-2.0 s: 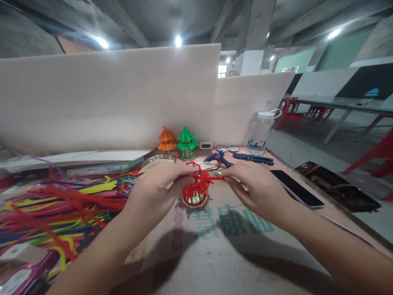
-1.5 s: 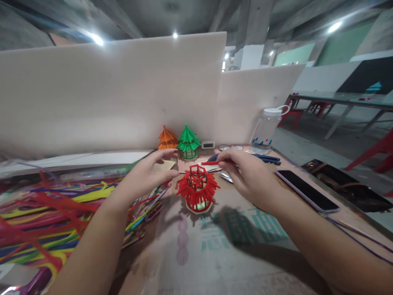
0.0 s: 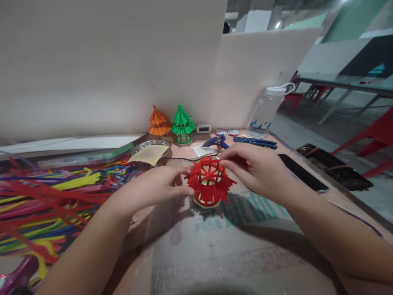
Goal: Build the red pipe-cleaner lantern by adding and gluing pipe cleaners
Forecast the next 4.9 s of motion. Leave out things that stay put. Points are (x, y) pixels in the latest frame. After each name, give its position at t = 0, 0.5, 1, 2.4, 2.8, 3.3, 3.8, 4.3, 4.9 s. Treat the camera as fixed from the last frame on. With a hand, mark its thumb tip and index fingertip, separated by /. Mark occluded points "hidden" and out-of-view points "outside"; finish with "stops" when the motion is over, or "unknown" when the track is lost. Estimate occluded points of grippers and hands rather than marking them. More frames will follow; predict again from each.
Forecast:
red pipe-cleaner lantern: (209, 182) (212, 185) (203, 175) (201, 178) stops
long red pipe cleaner: (213, 159) (223, 154) (218, 146) (205, 164) stops
left hand: (194, 190)/(197, 183) (203, 197)/(208, 157) (199, 185)/(203, 152) (194, 165)/(199, 164) (194, 166)/(199, 166) stops
right hand: (224, 160)/(221, 162) (228, 156)/(230, 161) (224, 150)/(225, 153) (216, 167)/(210, 168) (216, 168)/(209, 169) (213, 169)/(206, 168) stops

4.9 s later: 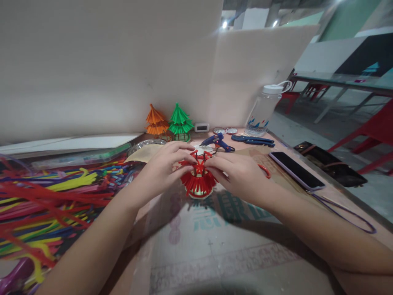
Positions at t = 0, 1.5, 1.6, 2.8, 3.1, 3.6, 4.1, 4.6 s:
left hand: (193, 166)/(197, 166) (193, 164)/(196, 167) (193, 164)/(196, 167) (200, 169)/(203, 168) (201, 171)/(203, 167) (191, 163)/(193, 166) (192, 164)/(194, 166) (202, 171)/(203, 170)

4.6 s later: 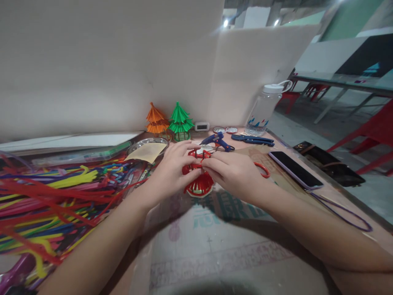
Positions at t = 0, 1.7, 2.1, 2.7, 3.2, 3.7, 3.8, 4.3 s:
red pipe-cleaner lantern: (198, 175) (204, 180) (199, 183) stops
long red pipe cleaner: (201, 165) (211, 159) (204, 142) (195, 145) (189, 135) (218, 166) (219, 166) (221, 167)
scissors with red and yellow handles: (259, 170) (259, 170) (239, 171) (246, 168) (245, 206) (233, 208) stops
left hand: (202, 169)/(203, 169) (210, 168)/(209, 169) (185, 165)/(184, 165) (177, 167)/(176, 166) (166, 164)/(168, 161) (198, 186)/(198, 186) (198, 188)/(200, 189) (199, 190)/(200, 190)
right hand: (206, 168)/(201, 165) (223, 165)/(221, 160) (243, 174)/(242, 168) (247, 169)/(244, 160) (243, 226)/(225, 203) (223, 222)/(210, 201) (222, 221)/(211, 202) (223, 222)/(208, 196)

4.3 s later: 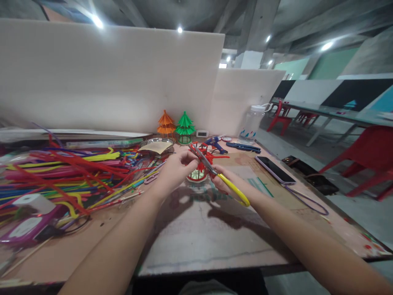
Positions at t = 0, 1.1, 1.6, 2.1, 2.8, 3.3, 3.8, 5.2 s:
red pipe-cleaner lantern: (198, 165) (198, 165) (198, 165) (200, 159) (194, 154) (189, 152) stops
long red pipe cleaner: (214, 157) (208, 174) stops
scissors with red and yellow handles: (220, 176) (235, 157) (229, 169) stops
blue hot glue gun: (215, 143) (215, 143) (215, 143) (215, 143) (225, 130) (220, 131) (218, 136) (217, 137)
left hand: (197, 163)/(198, 164) (183, 149)/(183, 148) (180, 146)/(182, 144) (194, 155)/(191, 139) (195, 157)/(192, 141) (189, 153)/(188, 144) (192, 151)/(189, 142) (194, 152)/(191, 145)
right hand: (212, 179)/(203, 173) (226, 157)/(224, 154) (228, 170)/(226, 167) (220, 150)/(222, 142) (220, 135)/(219, 136) (212, 138)/(211, 138) (211, 144)/(209, 139) (210, 144)/(209, 142)

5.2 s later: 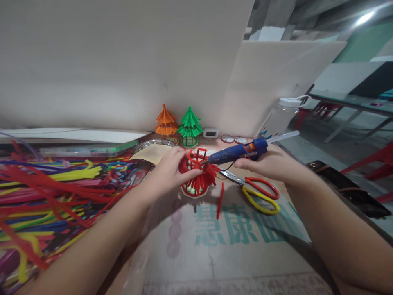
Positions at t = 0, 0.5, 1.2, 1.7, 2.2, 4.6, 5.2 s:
red pipe-cleaner lantern: (196, 173) (196, 173) (196, 172) (197, 173) (197, 173) (209, 174) (209, 174)
short red pipe-cleaner piece: hidden hidden hidden hidden hidden (174, 146) (213, 161)
blue hot glue gun: (239, 152) (238, 151) (245, 147) (244, 148) (244, 149) (240, 142) (240, 142)
left hand: (202, 170)/(197, 157) (201, 169)/(198, 158) (201, 169)/(197, 157) (201, 169)/(196, 158) (201, 170)/(196, 158) (177, 148)/(174, 142) (207, 167)/(217, 151)
right hand: (228, 163)/(224, 156) (228, 163)/(226, 156) (238, 155)/(244, 166) (235, 158)/(229, 152) (234, 160)/(228, 151) (250, 150)/(256, 154) (220, 166)/(213, 167)

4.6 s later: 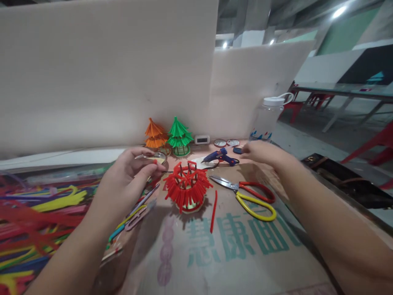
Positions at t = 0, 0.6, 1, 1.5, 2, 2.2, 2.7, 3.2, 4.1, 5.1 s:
short red pipe-cleaner piece: (154, 162) (190, 176) (180, 170) (185, 171) (191, 173) (188, 176) (185, 177) (187, 178) (191, 179) (191, 180)
left hand: (157, 164)/(154, 158) (185, 182)/(192, 165) (177, 174)/(180, 168) (180, 174)/(180, 170) (189, 187)/(184, 157) (189, 185)/(186, 158) (189, 186)/(186, 158) (190, 186)/(187, 158) (182, 186)/(182, 156) (184, 182)/(189, 177)
right hand: (239, 154)/(246, 157) (196, 181)/(190, 182) (189, 171)/(186, 175) (194, 167)/(193, 170) (195, 170)/(196, 171) (192, 174)/(193, 178) (189, 175)/(192, 179) (191, 174)/(193, 178) (200, 180)/(193, 176) (198, 179)/(195, 181)

